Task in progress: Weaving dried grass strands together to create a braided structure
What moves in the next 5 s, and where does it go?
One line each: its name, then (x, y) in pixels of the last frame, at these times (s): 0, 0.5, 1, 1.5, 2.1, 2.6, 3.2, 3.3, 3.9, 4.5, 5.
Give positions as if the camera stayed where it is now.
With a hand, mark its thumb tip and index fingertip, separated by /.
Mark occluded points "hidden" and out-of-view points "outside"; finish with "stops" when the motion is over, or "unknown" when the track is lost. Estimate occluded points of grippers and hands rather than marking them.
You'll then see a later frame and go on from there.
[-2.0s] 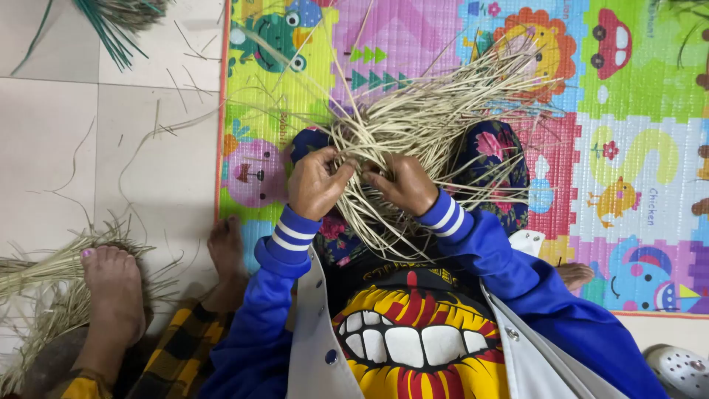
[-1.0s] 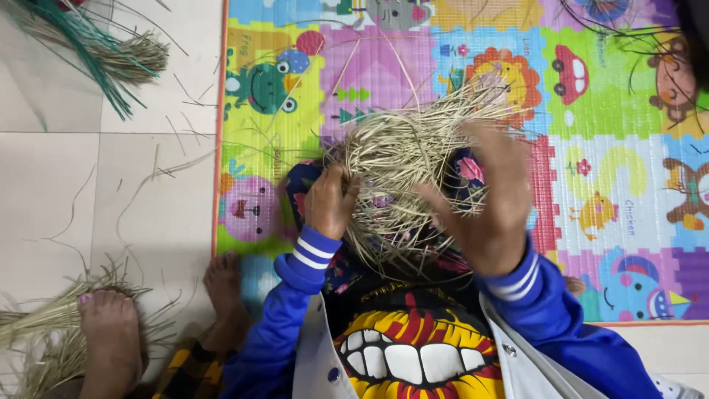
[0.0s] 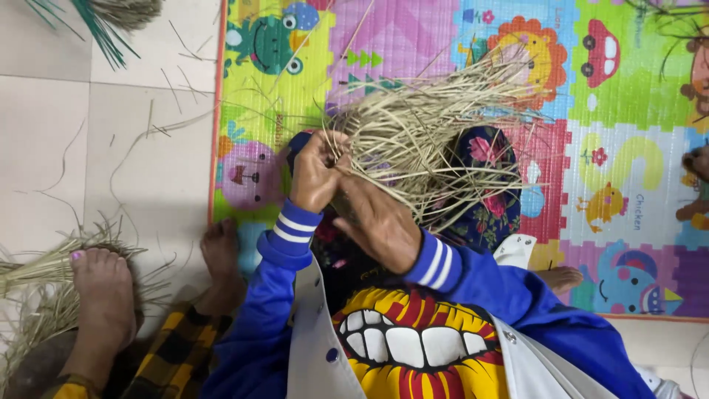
partly woven bundle of dried grass strands: (404, 135) (397, 133) (383, 136) (383, 134) (384, 134) (385, 136) (390, 137) (389, 138) (384, 141) (394, 135) (392, 135)
left hand: (347, 155)/(347, 137) (152, 105)/(150, 108) (318, 187)/(314, 183) (325, 175)/(319, 168) (330, 177)/(331, 174) (325, 170)/(326, 160) (344, 181)/(340, 177) (342, 178)/(343, 179) (310, 171)/(317, 187) (327, 176)/(339, 177) (330, 171)/(344, 177)
right hand: (335, 218)/(340, 180) (361, 198)/(369, 196) (351, 197)/(357, 189) (350, 205)/(360, 184) (312, 170)/(308, 160) (353, 218)/(350, 209) (363, 231)/(359, 220) (362, 236)/(359, 224) (521, 191)/(541, 167) (345, 159)/(353, 156) (344, 152)/(354, 148)

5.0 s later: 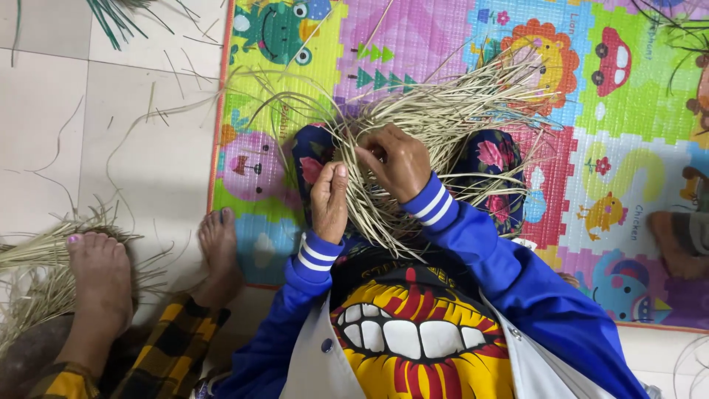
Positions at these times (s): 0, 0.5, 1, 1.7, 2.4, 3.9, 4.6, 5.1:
left hand: (341, 167)/(354, 174) (348, 166)/(355, 175) (353, 172)/(357, 171) (344, 173)/(351, 175) (350, 169)/(353, 165) (361, 179)/(355, 170) (332, 165)/(326, 165) (344, 191)/(331, 176)
right hand: (356, 149)/(366, 146) (357, 154)/(362, 146) (327, 186)/(333, 181) (382, 163)/(380, 156) (371, 187)/(369, 177) (366, 180)/(379, 168) (436, 185)/(436, 171) (370, 203)/(378, 179)

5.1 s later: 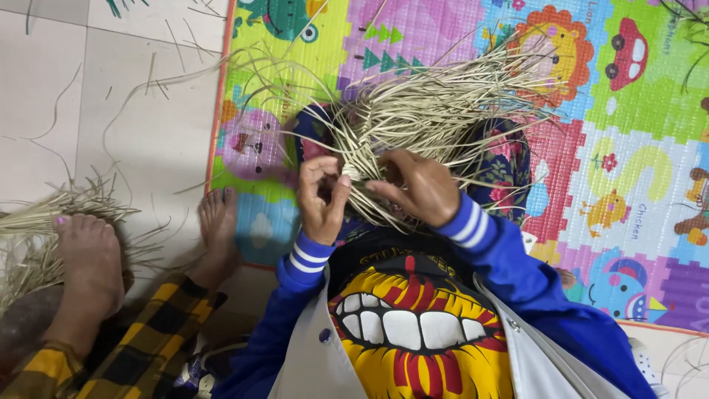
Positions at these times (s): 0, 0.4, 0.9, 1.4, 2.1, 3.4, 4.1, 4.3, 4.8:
left hand: (348, 174)/(334, 158) (338, 163)/(324, 161) (324, 169)/(324, 173) (342, 173)/(343, 180) (343, 165)/(353, 163) (370, 178)/(369, 181) (359, 164)/(361, 162) (355, 157)/(358, 163) (359, 158)/(357, 166)
right hand: (373, 187)/(383, 163) (346, 190)/(368, 195) (341, 184)/(358, 196) (375, 180)/(382, 168) (361, 188)/(362, 189) (379, 155)/(379, 160) (366, 178)/(371, 171) (371, 184)/(370, 178) (385, 186)/(390, 178)

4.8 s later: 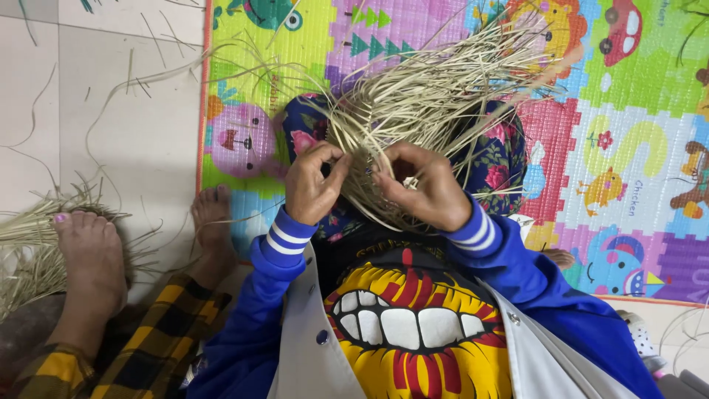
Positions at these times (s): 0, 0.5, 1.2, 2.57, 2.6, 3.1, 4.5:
left hand: (347, 153)/(345, 160) (363, 168)/(358, 170) (350, 153)/(349, 163) (353, 148)/(351, 161) (352, 147)/(350, 162) (357, 160)/(354, 161) (327, 148)/(322, 164)
right hand: (375, 182)/(379, 174) (363, 150)/(369, 156) (365, 163)/(374, 155) (369, 179)/(378, 164) (377, 180)/(387, 166) (373, 177)/(384, 170) (346, 162)/(344, 156)

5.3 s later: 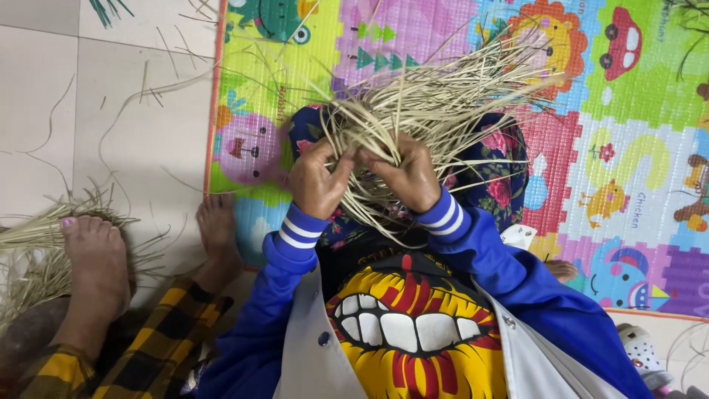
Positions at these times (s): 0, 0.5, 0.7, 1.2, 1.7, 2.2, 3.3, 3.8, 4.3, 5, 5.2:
partly woven bundle of dried grass strands: (401, 125) (402, 140) (404, 132) (405, 132) (406, 123) (401, 122) (398, 119) (402, 119) (400, 121) (403, 125) (403, 130)
left hand: (357, 149)/(355, 150) (350, 149)/(341, 157) (343, 152)/(341, 153) (352, 143)/(342, 140) (350, 147)/(349, 139) (174, 66)/(176, 76) (340, 158)/(337, 147) (352, 165)/(345, 157) (355, 163)/(348, 154) (349, 161)/(341, 147) (349, 160)/(340, 145)
right hand: (354, 160)/(363, 157) (433, 99)/(503, 41) (402, 141)/(501, 92) (518, 107)/(626, 97) (369, 186)/(369, 170) (368, 180)/(371, 181) (368, 184)/(369, 140) (346, 163)/(347, 154) (363, 159)/(373, 152) (389, 174)/(392, 169) (473, 154)/(474, 151)

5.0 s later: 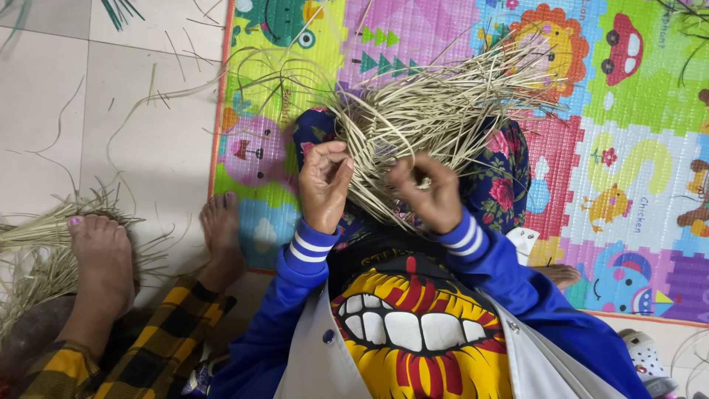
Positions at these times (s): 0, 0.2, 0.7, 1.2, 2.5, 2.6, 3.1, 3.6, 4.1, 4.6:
partly woven bundle of dried grass strands: (405, 126) (405, 132) (407, 132) (404, 129) (406, 129) (408, 127) (400, 131) (388, 130) (403, 131) (409, 127)
left hand: (352, 161)/(344, 147) (352, 161)/(342, 145) (351, 163)/(344, 149) (361, 170)/(352, 150) (358, 177)/(350, 159) (357, 175)/(351, 162) (317, 138)/(330, 156) (305, 119)/(319, 133) (356, 148)/(354, 153) (366, 170)/(341, 151)
right hand: (391, 174)/(395, 170) (475, 156)/(476, 152) (461, 156)/(467, 140) (364, 182)/(377, 178) (383, 203)/(391, 177) (376, 204)/(390, 176) (353, 214)/(347, 181) (360, 222)/(363, 215) (386, 173)/(387, 174) (364, 180)/(375, 175)

